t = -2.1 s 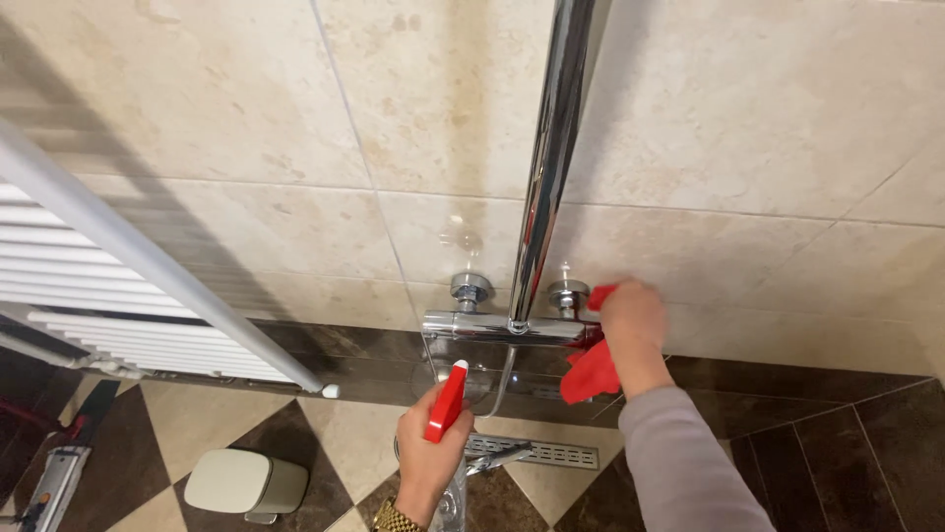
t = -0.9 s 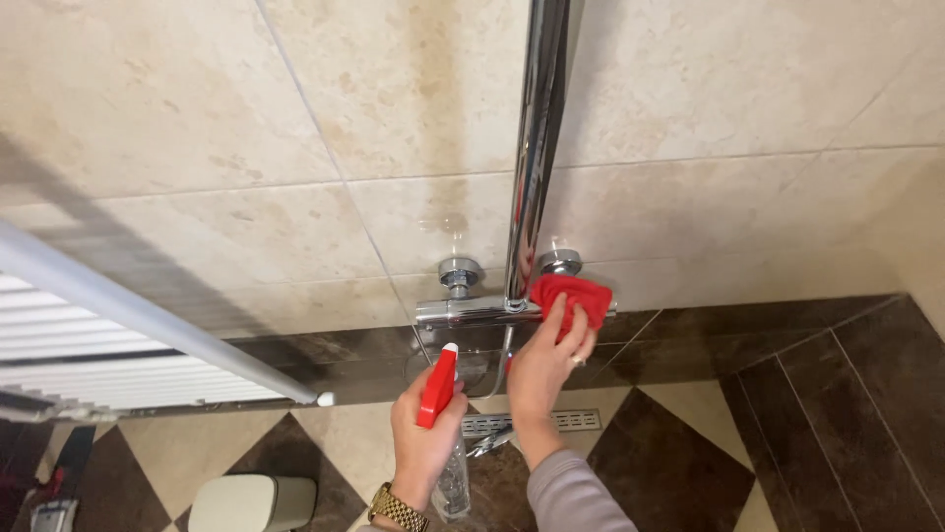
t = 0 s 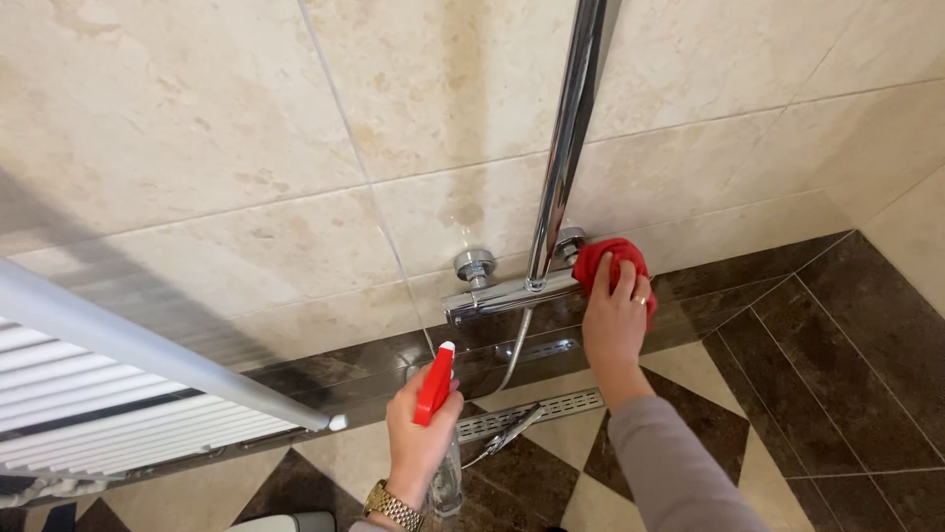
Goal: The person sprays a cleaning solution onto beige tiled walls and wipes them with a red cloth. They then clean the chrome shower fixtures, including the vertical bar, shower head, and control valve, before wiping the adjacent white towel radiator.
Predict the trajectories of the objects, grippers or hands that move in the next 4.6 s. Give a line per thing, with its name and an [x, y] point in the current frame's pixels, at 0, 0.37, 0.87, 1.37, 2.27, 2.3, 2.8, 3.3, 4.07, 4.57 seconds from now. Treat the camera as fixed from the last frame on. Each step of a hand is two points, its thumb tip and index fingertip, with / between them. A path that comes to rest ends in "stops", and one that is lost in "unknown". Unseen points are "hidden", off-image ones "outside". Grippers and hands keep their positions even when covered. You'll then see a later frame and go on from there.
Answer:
red cloth: [613, 269] [500, 324] [503, 282] [478, 282] [403, 254] [393, 238] [375, 208] [392, 319] [375, 395] [433, 335]
clear spray bottle with red head: [439, 421] [436, 425] [422, 428] [410, 427] [385, 418] [382, 415] [280, 398] [254, 395] [253, 371] [203, 310]
left hand: [456, 393]/[456, 369] [454, 400]/[451, 368] [439, 400]/[441, 380] [428, 402]/[430, 384] [399, 394]/[402, 382] [394, 391]/[397, 377] [300, 382]/[305, 351] [279, 392]/[277, 352] [272, 352]/[279, 318] [217, 274]/[229, 257]
right hand: [602, 300]/[609, 258] [504, 354]/[505, 312] [465, 293]/[474, 271] [475, 261]/[498, 234] [450, 225]/[437, 216] [442, 209]/[433, 193] [352, 202]/[386, 178] [422, 297]/[450, 303] [369, 395]/[398, 386] [435, 340]/[461, 317]

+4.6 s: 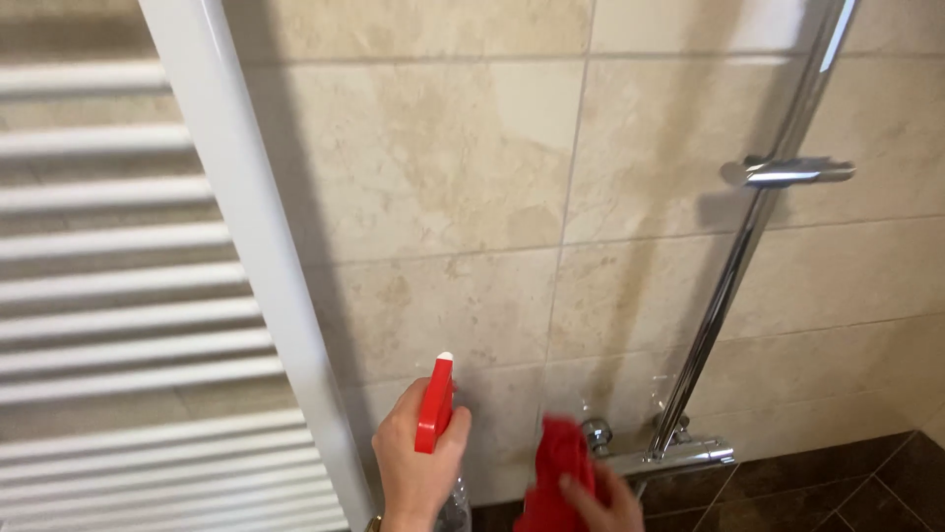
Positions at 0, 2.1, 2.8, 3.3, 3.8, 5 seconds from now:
red cloth: [558, 476] [524, 246] outside [616, 43] outside hidden
clear spray bottle with red head: [440, 440] hidden hidden [339, 95] [384, 39] [379, 29]
right hand: [565, 480]/[578, 459] [535, 249]/[523, 224] outside [622, 51]/[643, 6] outside unknown

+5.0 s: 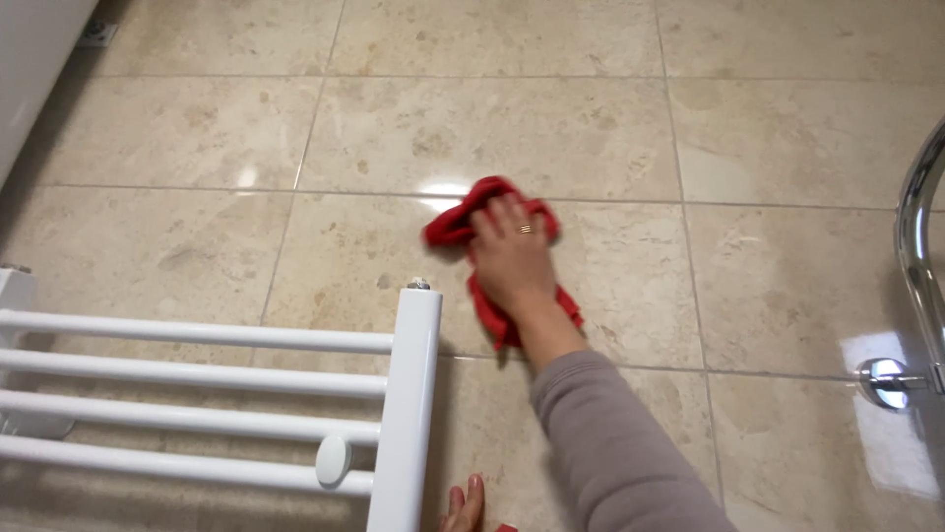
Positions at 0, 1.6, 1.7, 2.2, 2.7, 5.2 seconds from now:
red cloth: [495, 244] [668, 492] [607, 505] outside outside outside
clear spray bottle with red head: [505, 528] outside outside outside outside outside
left hand: [509, 525]/[476, 481] outside outside outside outside outside
right hand: [474, 241]/[477, 214] [635, 489]/[673, 470] [573, 514]/[602, 485] outside outside outside

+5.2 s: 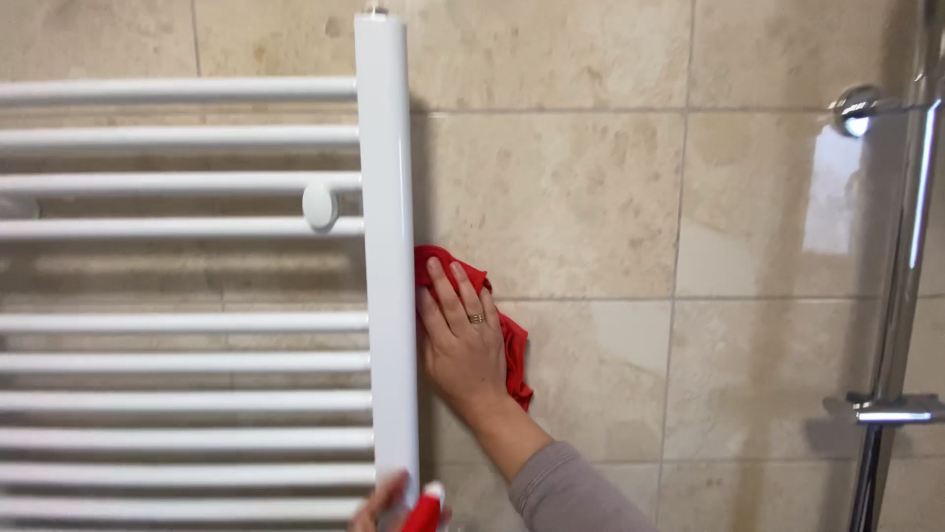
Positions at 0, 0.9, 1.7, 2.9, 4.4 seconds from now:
red cloth: [475, 307] [800, 393] [641, 451] [719, 527] outside
clear spray bottle with red head: [424, 513] [378, 513] outside outside outside
left hand: [434, 488]/[409, 473] [419, 531]/[345, 418] [418, 491]/[427, 464] [444, 494]/[402, 397] outside
right hand: [440, 319]/[422, 293] [784, 397]/[811, 371] [603, 438]/[636, 427] outside/[723, 512] outside

